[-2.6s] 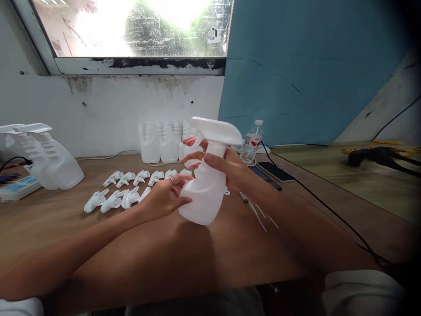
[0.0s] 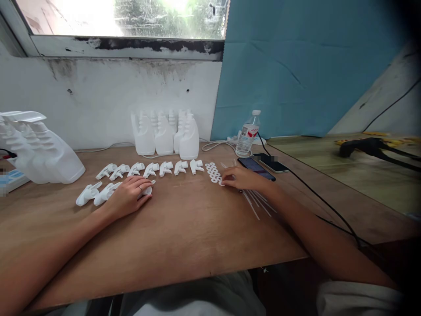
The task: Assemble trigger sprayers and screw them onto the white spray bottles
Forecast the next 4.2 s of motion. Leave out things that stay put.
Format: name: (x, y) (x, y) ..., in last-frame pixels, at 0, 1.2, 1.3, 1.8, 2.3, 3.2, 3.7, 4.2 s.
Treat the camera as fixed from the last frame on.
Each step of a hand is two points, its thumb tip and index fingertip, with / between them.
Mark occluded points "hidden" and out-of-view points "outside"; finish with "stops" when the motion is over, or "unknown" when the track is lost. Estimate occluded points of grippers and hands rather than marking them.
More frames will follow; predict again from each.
white trigger sprayer head: (146, 189) (190, 203) stops
small white gasket ring: (222, 183) (193, 197) (193, 198) (191, 199) hidden hidden hidden hidden
left hand: (151, 194)/(154, 185) (193, 212)/(194, 194) (193, 212)/(193, 193) (192, 211)/(187, 206) (190, 209)/(186, 208) (190, 212)/(193, 202) (189, 211)/(194, 203) (190, 211)/(191, 198)
right hand: (223, 183)/(223, 184) (199, 202)/(195, 202) (199, 202)/(196, 203) (198, 208)/(194, 206) (193, 205)/(191, 201) (219, 171)/(215, 174) (239, 177)/(247, 181) (240, 173)/(246, 174)

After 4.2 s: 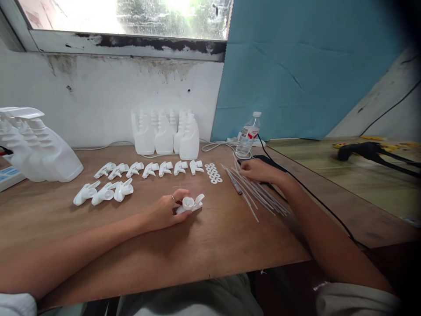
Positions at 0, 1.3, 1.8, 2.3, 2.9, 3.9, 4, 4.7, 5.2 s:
white plastic bottle: (189, 139) (189, 139) (189, 139) (189, 139) (189, 139) (178, 134) (171, 134) (191, 157) (194, 177)
white trigger sprayer head: (191, 205) (190, 204) (189, 206) (189, 205) (210, 157) (306, 115) (301, 117) (248, 125) (197, 129)
thin translucent dip tube: (253, 182) (230, 162) (213, 157) (206, 158) (178, 112) (240, 110) (236, 115) (228, 137) hidden
left hand: (189, 212)/(191, 199) (190, 213)/(194, 202) (190, 213)/(194, 203) (191, 210)/(193, 202) (213, 160)/(215, 151) (177, 144)/(174, 132) (168, 143)/(166, 131) (185, 167)/(182, 153) (190, 189)/(189, 169)
right hand: (240, 175)/(246, 176) (219, 173)/(217, 171) (187, 194)/(191, 199) (186, 197)/(188, 199) (216, 156)/(212, 153) (286, 123)/(307, 113) (282, 124)/(303, 114) (240, 139)/(247, 119) (198, 143)/(195, 136)

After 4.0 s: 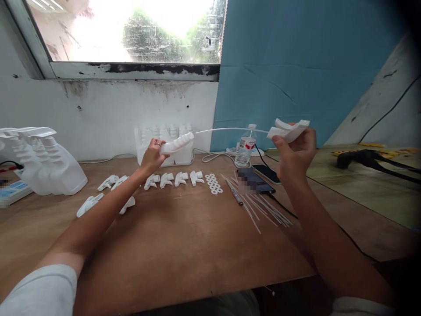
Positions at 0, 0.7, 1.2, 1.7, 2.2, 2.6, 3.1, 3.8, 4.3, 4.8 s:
white plastic bottle: (171, 147) (190, 169) (192, 188) (186, 195) (189, 193) (190, 190) (190, 191) (191, 191) (195, 193) (193, 196)
white trigger sprayer head: (289, 131) (240, 139) (194, 145) stops
thin translucent dip tube: (230, 129) (223, 150) hidden hidden hidden hidden hidden hidden hidden hidden
left hand: (168, 156)/(167, 144) (184, 179)/(181, 165) (189, 200)/(188, 181) (196, 136)/(199, 131) (197, 146)/(197, 141) (199, 144)/(191, 145) (199, 146)/(191, 146) (199, 145)/(191, 146) (200, 133)/(201, 132) (184, 200)/(186, 187)
right hand: (273, 137)/(291, 128) (234, 152)/(239, 135) (195, 157)/(192, 150) (190, 152)/(186, 154) (189, 169)/(188, 159) (196, 158)/(188, 157) (191, 158)/(189, 153) (191, 157)/(191, 156) (190, 167)/(187, 164) (188, 163)/(180, 156)

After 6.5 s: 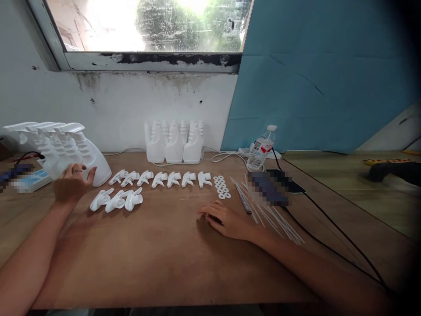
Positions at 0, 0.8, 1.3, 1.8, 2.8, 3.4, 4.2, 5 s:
white trigger sprayer head: (134, 199) (134, 199) (134, 199) (135, 199) (205, 205) stops
white trigger sprayer head: (116, 201) (116, 201) (116, 201) (118, 200) (192, 204) (191, 210) stops
white trigger sprayer head: (101, 200) (101, 200) (101, 200) (101, 198) (173, 201) stops
white trigger sprayer head: (130, 178) (130, 178) (130, 178) (130, 178) (130, 178) (130, 178) (127, 186) (157, 196)
white trigger sprayer head: (118, 177) (118, 177) (118, 177) (118, 177) (118, 177) (118, 177) (115, 185) (139, 196)
left hand: (98, 170)/(86, 168) (117, 177)/(122, 173) (114, 178)/(116, 176) (124, 216)/(131, 194) (212, 227)/(211, 199) (168, 182)/(166, 167) (130, 194)/(128, 180) (165, 208)/(159, 187)
right hand: (208, 217)/(199, 215) (185, 226)/(178, 223) (185, 225)/(178, 222) (186, 224)/(178, 222) (214, 209)/(212, 208) (213, 208)/(213, 207) (220, 201)/(217, 199) (230, 191)/(226, 189)

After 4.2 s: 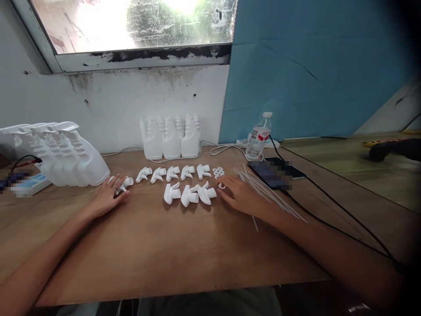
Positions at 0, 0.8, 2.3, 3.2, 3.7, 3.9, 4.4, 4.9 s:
white trigger sprayer head: (206, 193) (206, 193) (213, 217) (209, 220) stops
white trigger sprayer head: (126, 183) (156, 189) (153, 192) stops
white trigger sprayer head: (113, 183) (137, 190) stops
small white gasket ring: hidden hidden (229, 187) (230, 189) (206, 215) (207, 216) hidden hidden
left hand: (129, 191)/(126, 178) (165, 201)/(158, 181) (212, 226)/(207, 203) (208, 225)/(211, 217) (215, 227)/(213, 221) (215, 228)/(212, 222) (209, 229)/(207, 215) (209, 226)/(208, 223)
right hand: (220, 189)/(217, 187) (229, 179)/(225, 178) (212, 215)/(212, 205) (231, 191)/(227, 189) (213, 217)/(208, 216) (214, 219)/(208, 218) (216, 224)/(212, 222) (214, 222)/(207, 217)

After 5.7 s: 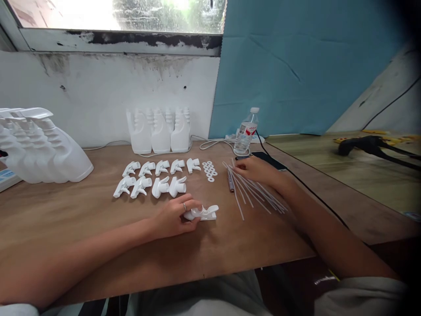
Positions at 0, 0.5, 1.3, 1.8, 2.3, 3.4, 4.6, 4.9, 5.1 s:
white trigger sprayer head: (202, 213) (202, 213) (202, 213) (202, 212) (201, 211) (201, 211) (210, 162) (236, 144) (247, 138)
thin translucent dip tube: hidden hidden (244, 193) (242, 184) (220, 153) (198, 154) (153, 116) (200, 103) (208, 104)
left hand: (197, 218)/(201, 211) (198, 218)/(200, 211) (197, 219)/(199, 210) (198, 219)/(202, 205) (198, 219)/(203, 206) (198, 219)/(200, 209) (209, 168)/(207, 158) (166, 119)/(161, 109) (145, 116)/(132, 108)
right hand: (234, 169)/(239, 175) (238, 179)/(245, 182) (236, 182)/(241, 186) (235, 167)/(241, 168) (214, 164)/(221, 156) (197, 201)/(200, 202) (218, 167)/(213, 162) (240, 144)/(241, 144) (249, 137)/(248, 134)

